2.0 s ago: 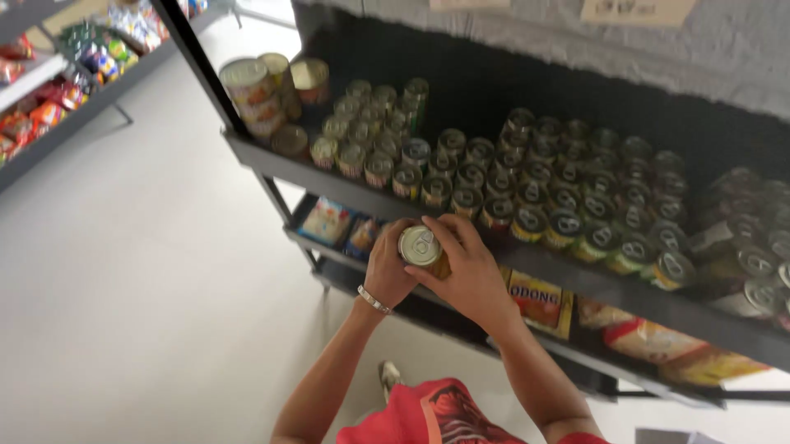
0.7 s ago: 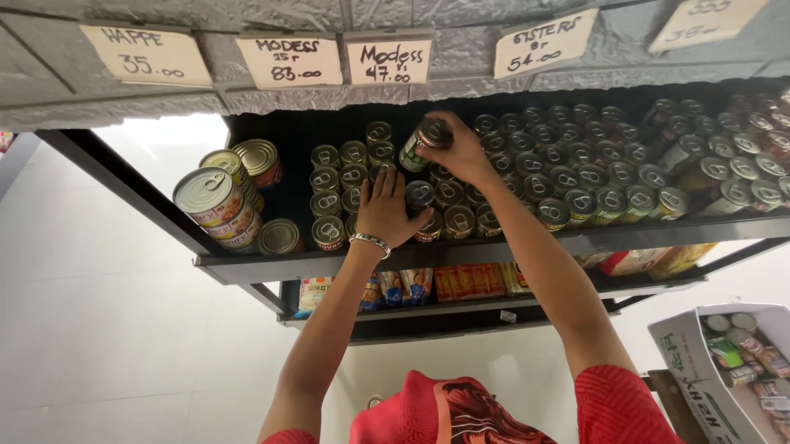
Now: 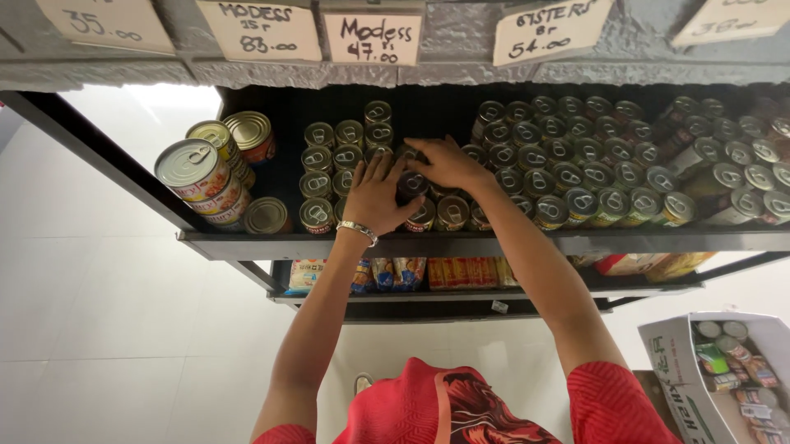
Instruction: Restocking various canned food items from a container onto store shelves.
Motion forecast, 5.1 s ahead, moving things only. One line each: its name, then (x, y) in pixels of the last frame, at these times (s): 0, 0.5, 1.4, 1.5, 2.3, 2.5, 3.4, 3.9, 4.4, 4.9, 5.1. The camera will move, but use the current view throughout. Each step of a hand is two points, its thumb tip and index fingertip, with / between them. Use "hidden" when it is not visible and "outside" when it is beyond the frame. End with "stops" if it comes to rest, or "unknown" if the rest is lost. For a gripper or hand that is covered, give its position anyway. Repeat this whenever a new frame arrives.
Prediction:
green and yellow labelled can: (409, 158) (431, 169) hidden hidden hidden hidden hidden hidden hidden hidden hidden
left hand: (420, 200)/(401, 155) (526, 268)/(539, 228) outside outside outside outside outside outside outside outside outside/(782, 106)
right hand: (409, 167)/(407, 138) (550, 253)/(542, 241) outside outside outside outside outside outside outside outside outside

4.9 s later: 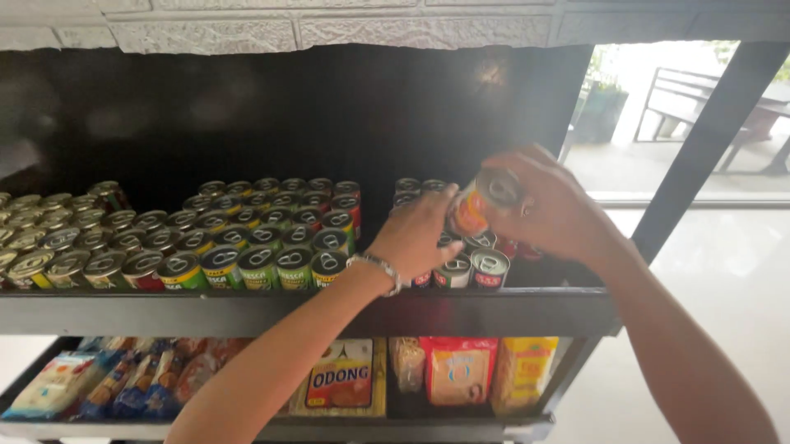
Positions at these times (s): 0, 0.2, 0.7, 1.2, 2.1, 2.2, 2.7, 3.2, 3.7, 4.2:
orange-red labelled can: (484, 201) (476, 160) (467, 176) (463, 193) stops
left hand: (463, 251)/(454, 185) (452, 217)/(426, 172) (452, 221)/(429, 189) (413, 192)/(404, 198) (401, 200)/(402, 209) (400, 200)/(404, 209) (409, 196)/(400, 203) (401, 211)/(405, 220) (404, 220)/(403, 221) (406, 237)/(396, 221)
right hand: (485, 213)/(486, 163) (475, 162)/(481, 126) (461, 178)/(465, 161) (455, 189)/(467, 185) (447, 205)/(454, 189) (446, 205)/(454, 191) (431, 212)/(442, 191) (452, 231)/(458, 215) (447, 245)/(465, 220) (474, 250)/(483, 229)

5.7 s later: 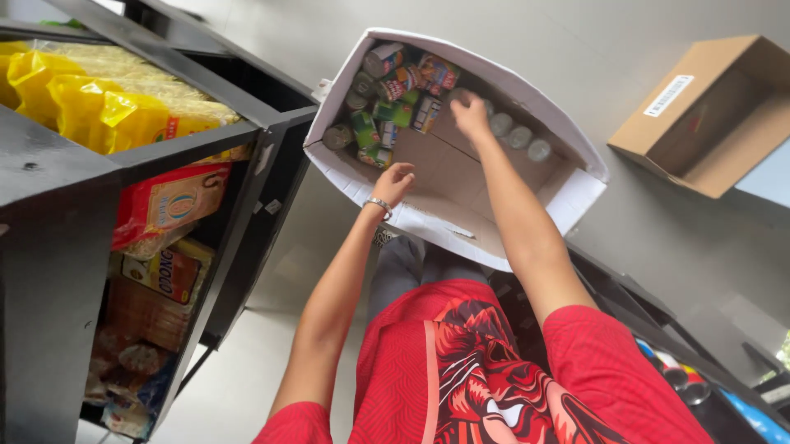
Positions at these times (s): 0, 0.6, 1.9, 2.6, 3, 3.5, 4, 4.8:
multicoloured 555 can: (439, 72) (446, 70) outside outside outside (55, 425) outside outside
left hand: (413, 176)/(413, 167) (406, 184)/(408, 177) outside outside outside outside outside outside
right hand: (450, 102)/(454, 100) (444, 73)/(455, 77) outside outside outside outside outside outside

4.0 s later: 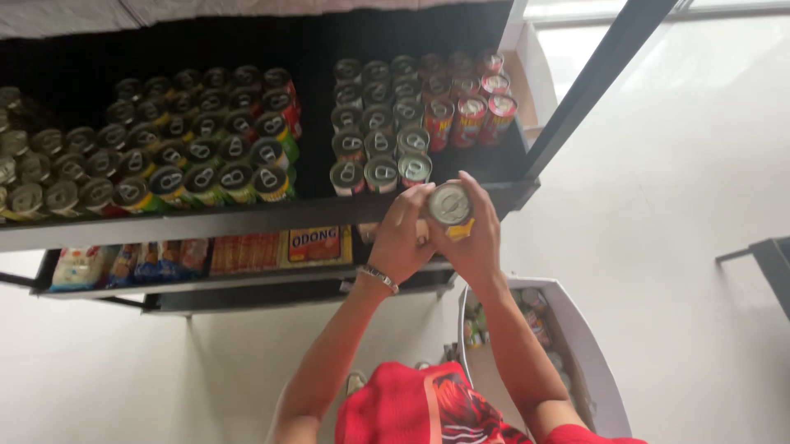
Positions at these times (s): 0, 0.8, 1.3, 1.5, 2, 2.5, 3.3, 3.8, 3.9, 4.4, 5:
multicoloured 555 can: (448, 206) (445, 166) stops
blue, white and brown labelled can: (528, 351) (528, 351) (528, 351) (528, 351) (528, 351) (534, 351) (485, 308) (408, 287) (402, 283) (391, 250) (474, 125)
left hand: (438, 234)/(425, 186) (446, 195)/(442, 158) (490, 262)/(501, 237) (512, 319)/(529, 296) (503, 352)/(511, 338) (508, 355)/(516, 344) (488, 325)/(476, 292) (412, 310)/(398, 270) (404, 310)/(389, 266) (387, 278)/(372, 234) (449, 162)/(437, 118)
right hand: (429, 221)/(460, 175) (443, 181)/(456, 143) (500, 261)/(510, 240) (519, 324)/(525, 312) (519, 358)/(524, 359) (520, 343)/(527, 350) (489, 329)/(500, 305) (409, 313)/(418, 260) (398, 308)/(408, 255) (383, 275)/(394, 224) (453, 134)/(490, 98)

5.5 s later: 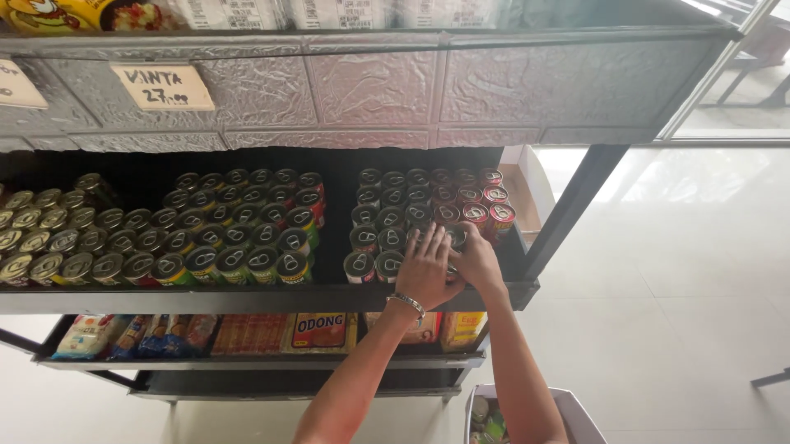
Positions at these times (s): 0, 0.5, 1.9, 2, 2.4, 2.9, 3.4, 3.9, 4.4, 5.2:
bright green 555 can: hidden hidden (515, 441) (521, 440) (501, 379) (483, 262) (480, 260) (482, 262) (481, 252) (481, 252)
left hand: (458, 278)/(446, 230) (491, 335)/(497, 312) outside/(490, 441) (494, 438)/(497, 425) (503, 401)/(496, 360) (465, 277)/(458, 244) (468, 273)/(474, 236) (477, 284)/(480, 251) (522, 394)/(532, 375) (511, 443)/(520, 429)
right hand: (445, 245)/(459, 225) (510, 326)/(515, 312) outside/(527, 443) outside/(535, 438) (490, 387)/(512, 353) (472, 274)/(494, 238) (473, 268)/(482, 240) (474, 286)/(484, 253) (510, 427)/(529, 413) (549, 436)/(571, 425)

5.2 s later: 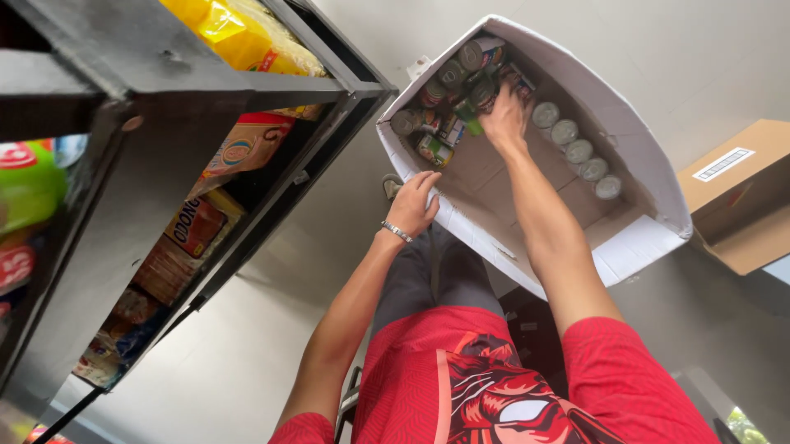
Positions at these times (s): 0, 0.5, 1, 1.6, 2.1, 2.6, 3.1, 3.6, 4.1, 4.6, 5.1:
red Young's Town can: (486, 94) (318, 283) outside outside outside outside outside outside outside hidden hidden
left hand: (436, 200)/(437, 175) (337, 286)/(294, 266) outside outside outside outside outside outside outside outside (342, 426)/(351, 420)
right hand: (486, 116)/(506, 79) (306, 320)/(292, 269) outside outside outside outside outside outside outside outside (417, 433)/(417, 420)

